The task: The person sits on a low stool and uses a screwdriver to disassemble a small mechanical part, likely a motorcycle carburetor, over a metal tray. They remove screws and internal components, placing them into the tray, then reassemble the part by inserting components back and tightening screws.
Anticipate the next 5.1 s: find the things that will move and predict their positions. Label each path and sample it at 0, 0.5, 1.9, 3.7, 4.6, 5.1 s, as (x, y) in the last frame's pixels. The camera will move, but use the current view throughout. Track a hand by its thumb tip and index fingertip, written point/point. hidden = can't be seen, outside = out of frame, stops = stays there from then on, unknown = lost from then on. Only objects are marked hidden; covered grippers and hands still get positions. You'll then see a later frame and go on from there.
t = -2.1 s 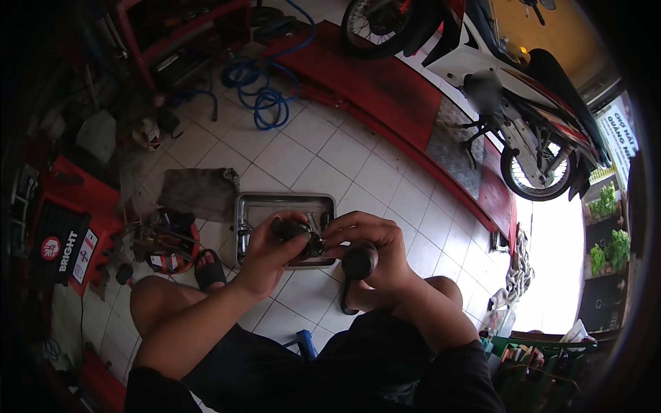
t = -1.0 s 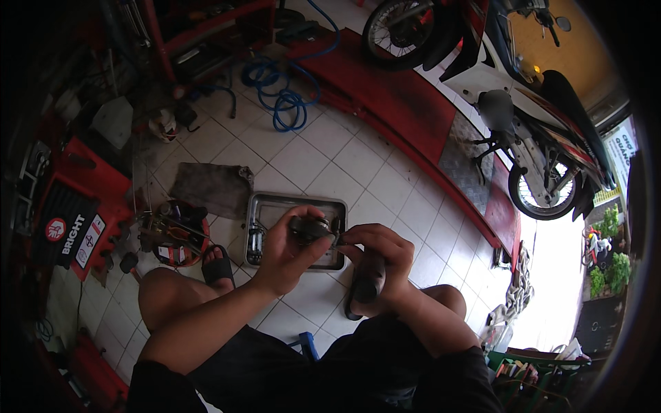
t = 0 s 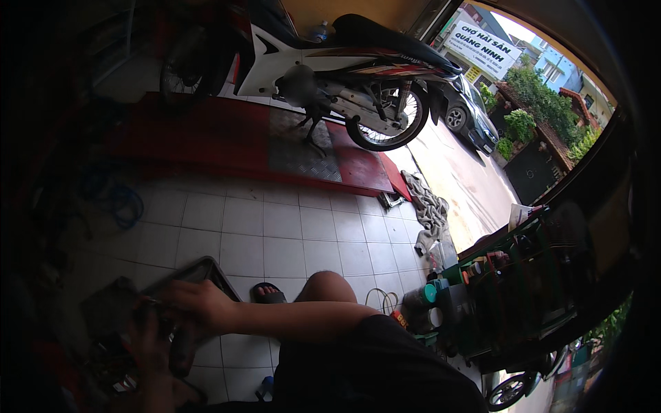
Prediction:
long screwdriver with dark red handle: (184, 343) (194, 331) (215, 319) (209, 326) (212, 337) (211, 327)
left hand: (148, 312)/(148, 299) (164, 310)/(149, 295) (164, 313)/(148, 293) (172, 313)/(157, 294) (167, 313)/(153, 295) (164, 313)/(150, 293)

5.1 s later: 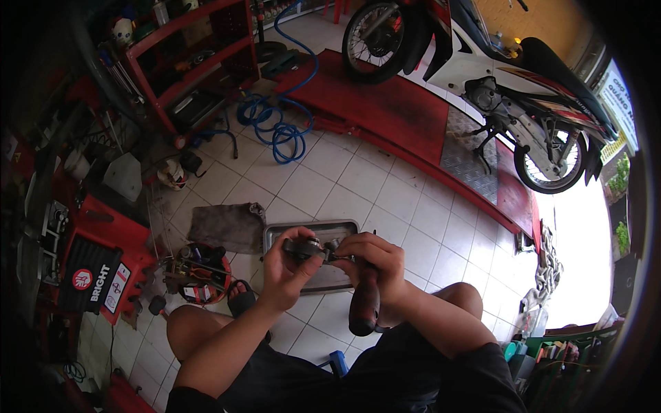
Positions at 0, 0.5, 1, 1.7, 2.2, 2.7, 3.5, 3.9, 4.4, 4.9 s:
long screwdriver with dark red handle: (366, 292) (363, 286) (358, 274) (414, 202) (458, 190) (483, 230) (466, 233) (455, 219) (450, 234) (452, 216)
metal motor end cap with brush holder: (308, 249) (308, 249) (311, 251) (310, 251) (308, 247) (322, 259) (321, 256) (316, 257) (315, 255) (321, 258)
left hand: (320, 259)/(312, 233) (321, 262)/(312, 234) (327, 265)/(317, 236) (282, 237)/(312, 235) (283, 235)/(309, 233) (301, 246)/(323, 244) (303, 245)/(317, 240) (305, 244)/(313, 242) (304, 244)/(309, 241) (311, 248)/(317, 246)
right hand: (338, 262)/(343, 252) (340, 268)/(342, 255) (342, 265)/(345, 255) (380, 224)/(374, 221) (435, 208)/(425, 202) (454, 241)/(456, 231) (429, 238)/(434, 229) (417, 227)/(417, 221) (404, 237)/(409, 198) (400, 229)/(404, 205)

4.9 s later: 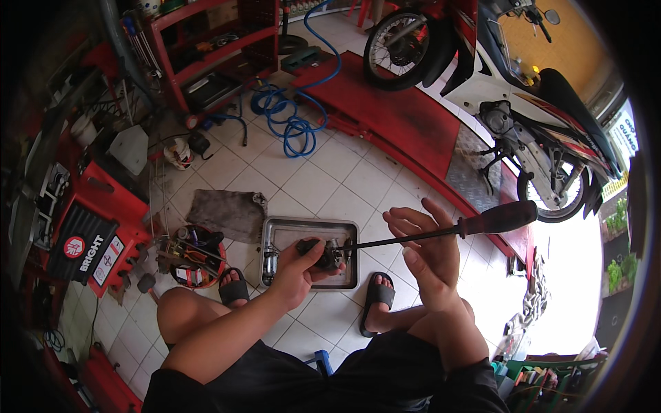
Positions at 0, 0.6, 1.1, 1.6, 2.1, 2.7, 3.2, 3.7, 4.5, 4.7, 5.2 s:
long screwdriver with dark red handle: (462, 228) (464, 236) (469, 228) (472, 254) (466, 244) (465, 247) (475, 255) (483, 270) (486, 246) (389, 215) (358, 246)
metal motor end cap with brush holder: (325, 255) (328, 259) (331, 263) (332, 262) (335, 268) (334, 267) (331, 264) (329, 262) (309, 235) (278, 213) (277, 215)
left hand: (318, 244)/(323, 242) (321, 248)/(326, 249) (325, 252)/(333, 255) (325, 249)/(335, 254) (327, 255)/(337, 260) (328, 253)/(336, 258) (320, 250)/(329, 250) (323, 249)/(326, 245) (296, 216)/(310, 224) (263, 200)/(280, 205) (263, 200)/(276, 206)
right hand: (411, 235)/(418, 212) (407, 248)/(405, 231) (402, 246)/(416, 214) (401, 252)/(409, 224) (383, 259)/(388, 235) (400, 252)/(389, 252) (399, 258)/(392, 259) (401, 268)/(394, 264) (449, 217)/(443, 187) (381, 231)/(378, 231) (351, 247)/(354, 255)

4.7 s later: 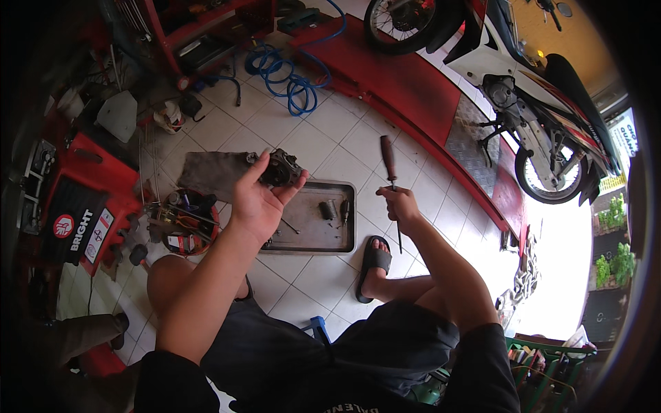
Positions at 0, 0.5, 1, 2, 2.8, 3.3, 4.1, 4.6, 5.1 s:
long screwdriver with dark red handle: (391, 178) (356, 209) (347, 207) (344, 203) (401, 186) (466, 185) (468, 189) (467, 187) (443, 190)
metal motor end cap with brush holder: (279, 169) (278, 167) (282, 170) (274, 174) (294, 143) (309, 210) (322, 221) (319, 229) (319, 229)
motor armature with shaft: (344, 211) (344, 211) (342, 208) (338, 203) (382, 179) (482, 172) (466, 151) (475, 154) (480, 187)
cylindrical metal motor casing: (326, 210) (326, 210) (326, 210) (326, 210) (326, 210) (326, 210) (326, 210) (325, 205) (345, 225)
left hand: (263, 155)/(281, 160) (261, 156)/(276, 162) (260, 166)/(268, 166) (254, 171)/(267, 168) (273, 142)/(295, 134) (308, 218)/(309, 194) (330, 224)/(316, 208) (332, 211)/(320, 205) (344, 245)/(343, 208)
right hand: (383, 193)/(380, 193) (349, 210)/(351, 218) (343, 213)/(349, 218) (340, 208)/(350, 213) (383, 196)/(374, 193) (448, 180)/(442, 184) (459, 181)/(442, 189) (456, 181)/(441, 186) (418, 209)/(406, 196)

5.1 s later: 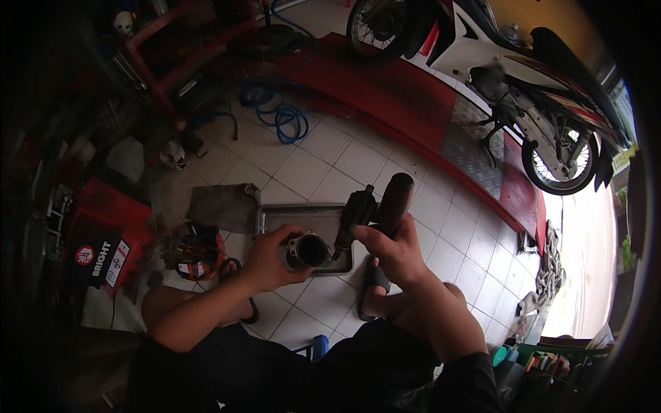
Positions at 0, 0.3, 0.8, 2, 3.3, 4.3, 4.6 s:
long screwdriver with dark red handle: (391, 210) (330, 273) (299, 291) (327, 325) (320, 246) (361, 228) (340, 239)
metal motor end cap with brush holder: (317, 251) (317, 251) (317, 251) (317, 251) (311, 254) (324, 242) (305, 239)
motor armature with shaft: (355, 217) (293, 262) hidden (299, 284) (217, 207) (306, 242) (300, 246)
cylindrical metal motor casing: (306, 251) (270, 262) (277, 275) (281, 282) (220, 227) (282, 244) (281, 246)
left hand: (311, 269)/(306, 234) (283, 278)/(277, 244) (279, 289)/(283, 259) (284, 298)/(292, 266) (242, 229)/(238, 214) (285, 258)/(282, 237) (283, 262)/(285, 235)
right hand: (358, 234)/(355, 219) (320, 289)/(316, 254) (307, 292)/(311, 273) (330, 313)/(321, 288) (308, 252)/(330, 252) (338, 254)/(333, 216) (318, 262)/(313, 216)

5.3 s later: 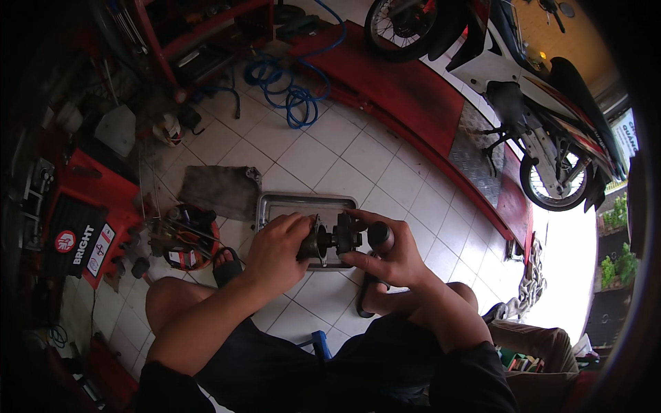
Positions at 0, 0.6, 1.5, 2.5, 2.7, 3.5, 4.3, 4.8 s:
long screwdriver with dark red handle: (380, 239) (381, 235) (384, 236) (373, 236) (357, 255) (361, 256) (363, 271) (370, 295)
metal motor end cap with brush holder: (347, 234) (348, 244) (342, 242) (331, 251) (327, 248) (328, 254) (334, 255) (339, 262)
cylindrical metal motor casing: (310, 241) (318, 247) (308, 245) (306, 254) (308, 253) (310, 258) (316, 257) (323, 265)
left hand: (306, 258)/(311, 222) (300, 254)/(316, 227) (302, 261)/(307, 224) (294, 263)/(307, 231) (298, 264)/(310, 234) (305, 270)/(313, 245) (301, 263)/(311, 241) (312, 251)/(322, 237)
right hand: (348, 260)/(350, 214) (356, 264)/(347, 222) (350, 260)/(344, 218) (333, 272)/(334, 227) (327, 278)/(333, 230) (329, 284)/(337, 237) (328, 288)/(339, 235) (332, 295)/(346, 244)

